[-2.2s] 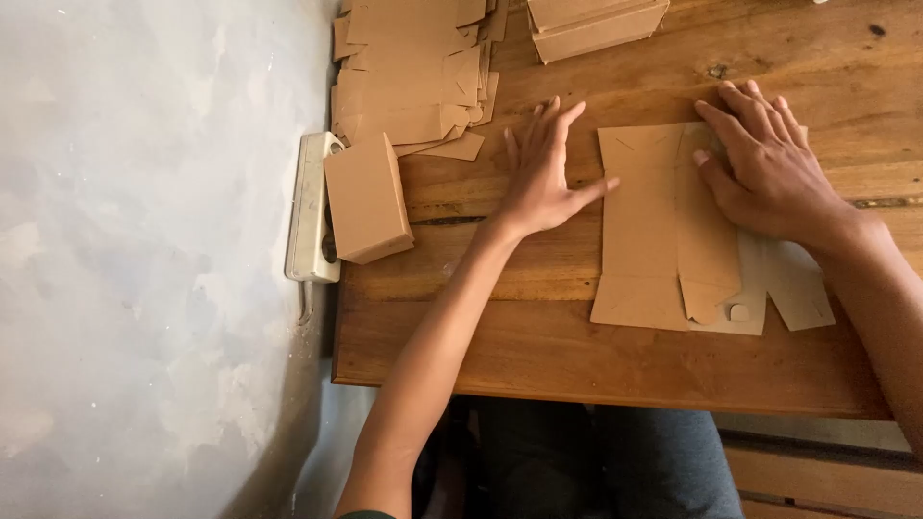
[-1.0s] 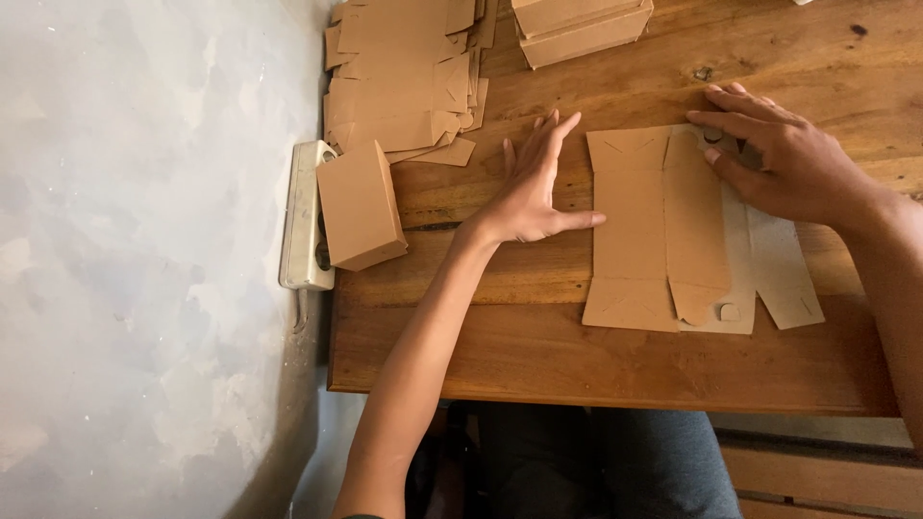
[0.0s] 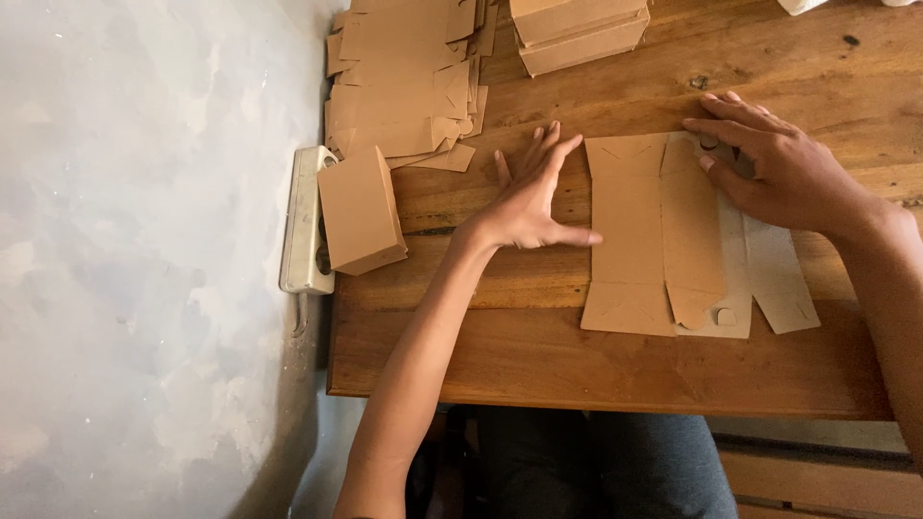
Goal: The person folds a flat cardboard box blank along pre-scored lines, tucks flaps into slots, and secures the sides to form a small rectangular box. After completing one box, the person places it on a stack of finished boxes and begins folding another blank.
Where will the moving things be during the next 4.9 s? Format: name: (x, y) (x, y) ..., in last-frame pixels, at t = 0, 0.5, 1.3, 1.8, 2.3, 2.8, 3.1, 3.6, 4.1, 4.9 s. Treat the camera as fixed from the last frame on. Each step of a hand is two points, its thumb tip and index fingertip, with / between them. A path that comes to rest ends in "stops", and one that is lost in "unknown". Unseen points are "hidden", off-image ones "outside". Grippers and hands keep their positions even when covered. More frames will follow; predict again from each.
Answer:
left hand: (600, 241)/(576, 133) (601, 269)/(580, 135) (601, 170)/(562, 108) (602, 236)/(576, 121) (602, 252)/(586, 131) (607, 183)/(580, 124) (605, 191)/(583, 128) (602, 230)/(584, 132) (602, 242)/(585, 130) (606, 174)/(581, 129)

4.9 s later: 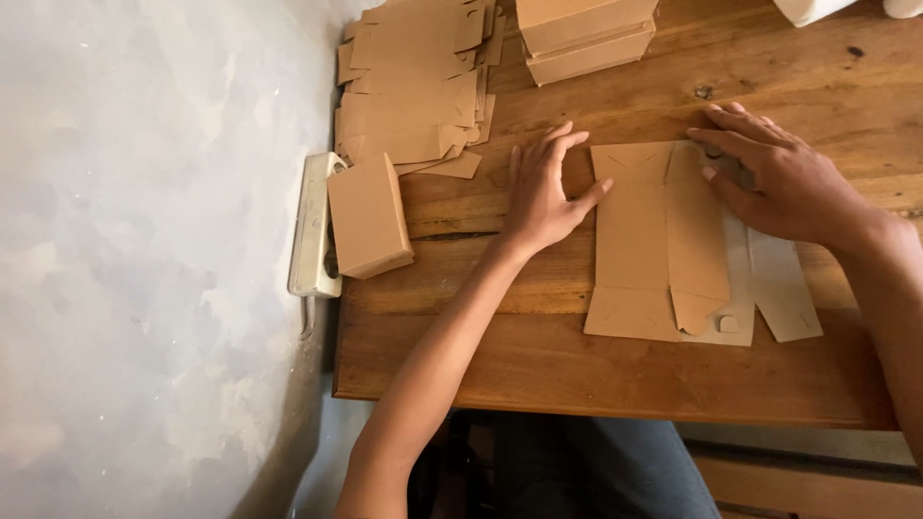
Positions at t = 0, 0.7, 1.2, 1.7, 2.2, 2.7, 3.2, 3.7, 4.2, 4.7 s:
left hand: (610, 182)/(586, 138) (604, 266)/(587, 139) (608, 234)/(589, 138) (607, 193)/(591, 139) (605, 200)/(589, 141) (608, 210)/(591, 142) (610, 204)/(591, 141) (608, 199)/(592, 143) (605, 194)/(591, 143) (623, 234)/(592, 138)

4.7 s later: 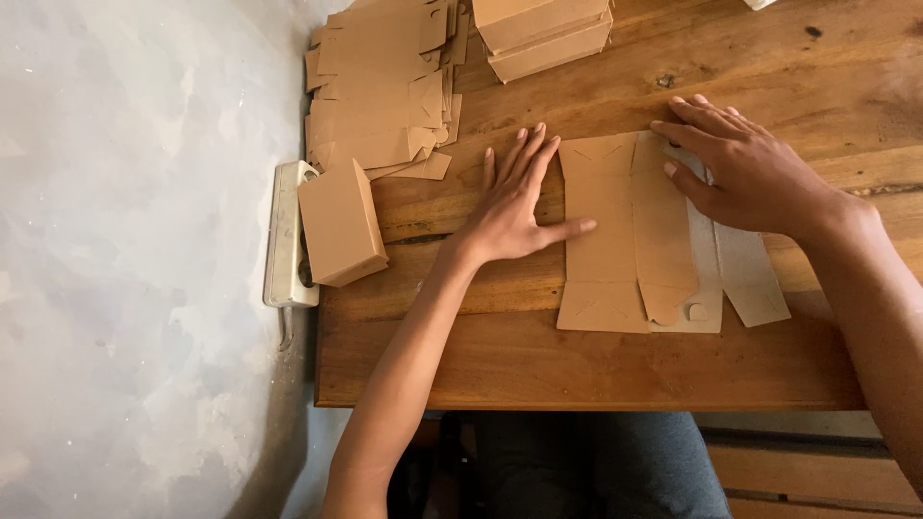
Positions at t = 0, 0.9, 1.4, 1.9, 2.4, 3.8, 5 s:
left hand: (589, 228)/(556, 134) (652, 334)/(643, 183) (656, 335)/(665, 203) (657, 332)/(672, 216) (657, 336)/(674, 215) (648, 351)/(672, 219) (702, 340)/(708, 270)
right hand: (670, 170)/(655, 119) (669, 169)/(656, 118) (669, 170)/(652, 117) (669, 170)/(658, 117) (670, 172)/(660, 118) (700, 336)/(703, 283) (710, 338)/(740, 274)

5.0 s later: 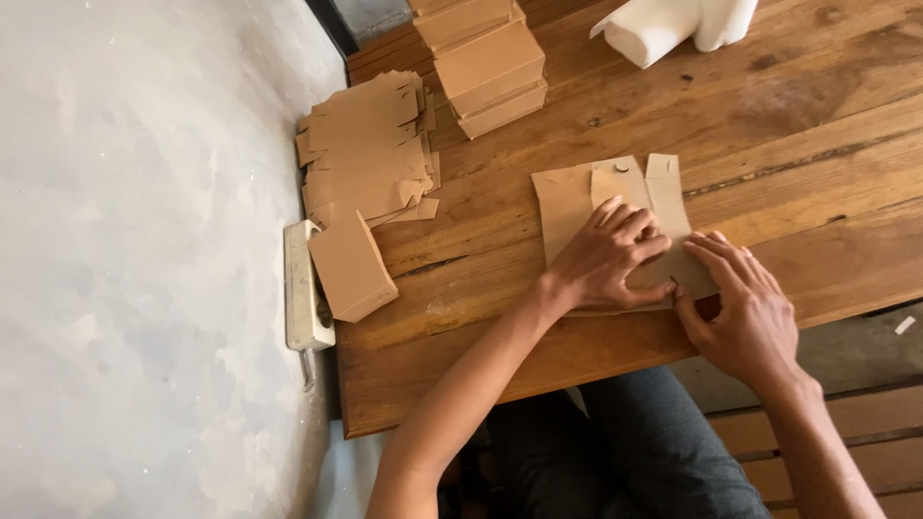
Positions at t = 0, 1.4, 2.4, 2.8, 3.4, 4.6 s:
brown cardboard box blank: (617, 234) (642, 223) (641, 216) (665, 233) (658, 245) (548, 226)
left hand: (673, 296)/(663, 245) (622, 237)/(619, 234) (637, 223)/(624, 180) (680, 317)/(679, 225) (718, 357)/(665, 262) (587, 247)/(592, 243)
right hand: (678, 292)/(686, 239) (700, 182)/(684, 163) (684, 318)/(739, 205) (760, 252)/(758, 285) (830, 260)/(790, 210) (651, 222)/(644, 212)

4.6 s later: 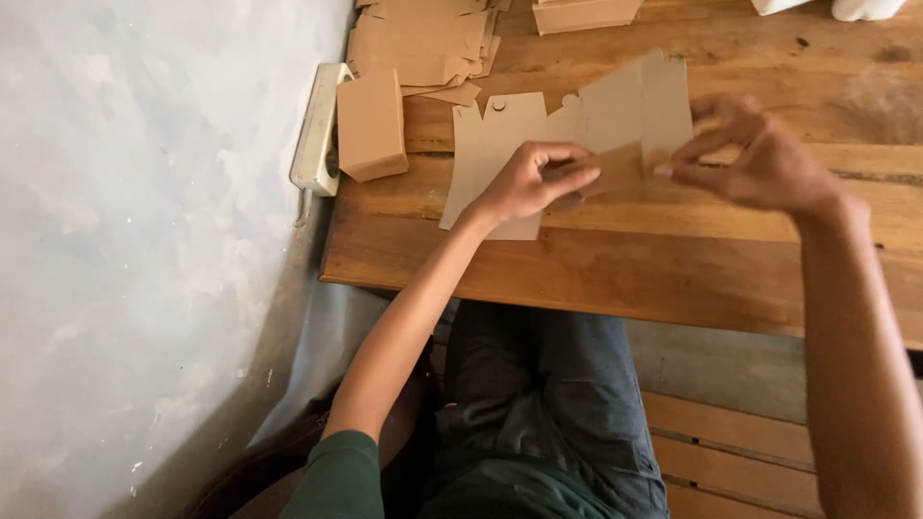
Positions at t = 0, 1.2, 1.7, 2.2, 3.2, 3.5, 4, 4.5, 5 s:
brown cardboard box blank: (568, 151) (555, 139) (559, 140) (564, 136) (573, 104) (576, 102) (578, 110) (570, 113) (560, 107)
left hand: (594, 180)/(602, 180) (609, 147)/(619, 156) (616, 154)/(622, 161) (620, 156)/(623, 159) (623, 116)/(636, 111) (627, 118)/(638, 114) (518, 137)/(491, 122) (506, 173)/(485, 141) (537, 182)/(540, 139)
right hand: (670, 180)/(669, 168) (637, 159)/(640, 142) (641, 169)/(646, 156) (650, 169)/(649, 157) (650, 150)/(642, 126) (651, 145)/(647, 128) (651, 141)/(654, 136) (636, 154)/(640, 159) (630, 150)/(661, 170)

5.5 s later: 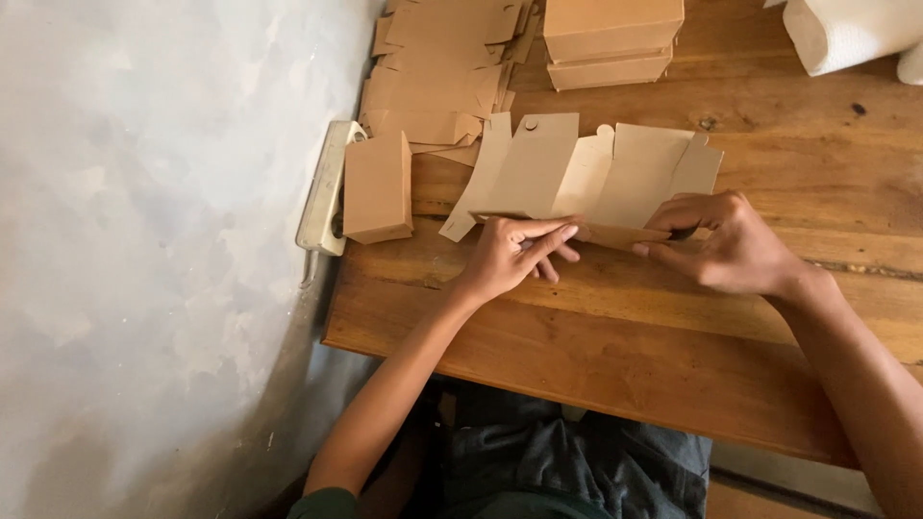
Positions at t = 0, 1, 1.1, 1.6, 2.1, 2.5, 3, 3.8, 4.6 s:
brown cardboard box blank: (581, 183) (596, 178) (596, 177) (595, 177) (617, 180) (591, 182) (594, 180) (629, 184) (606, 258)
left hand: (564, 241)/(580, 221) (598, 247)/(582, 254) (596, 248)/(580, 254) (601, 250)/(580, 255) (602, 252)/(598, 258) (587, 252)/(577, 255) (588, 259)/(587, 260) (613, 246)/(619, 232) (596, 324)/(602, 319)
right hand: (634, 248)/(653, 259) (638, 250)/(636, 243) (641, 250)/(643, 245) (628, 253)/(629, 244) (621, 245)/(628, 242) (606, 239)/(614, 242) (603, 248)/(605, 257) (643, 231)/(654, 226) (635, 314)/(635, 311)

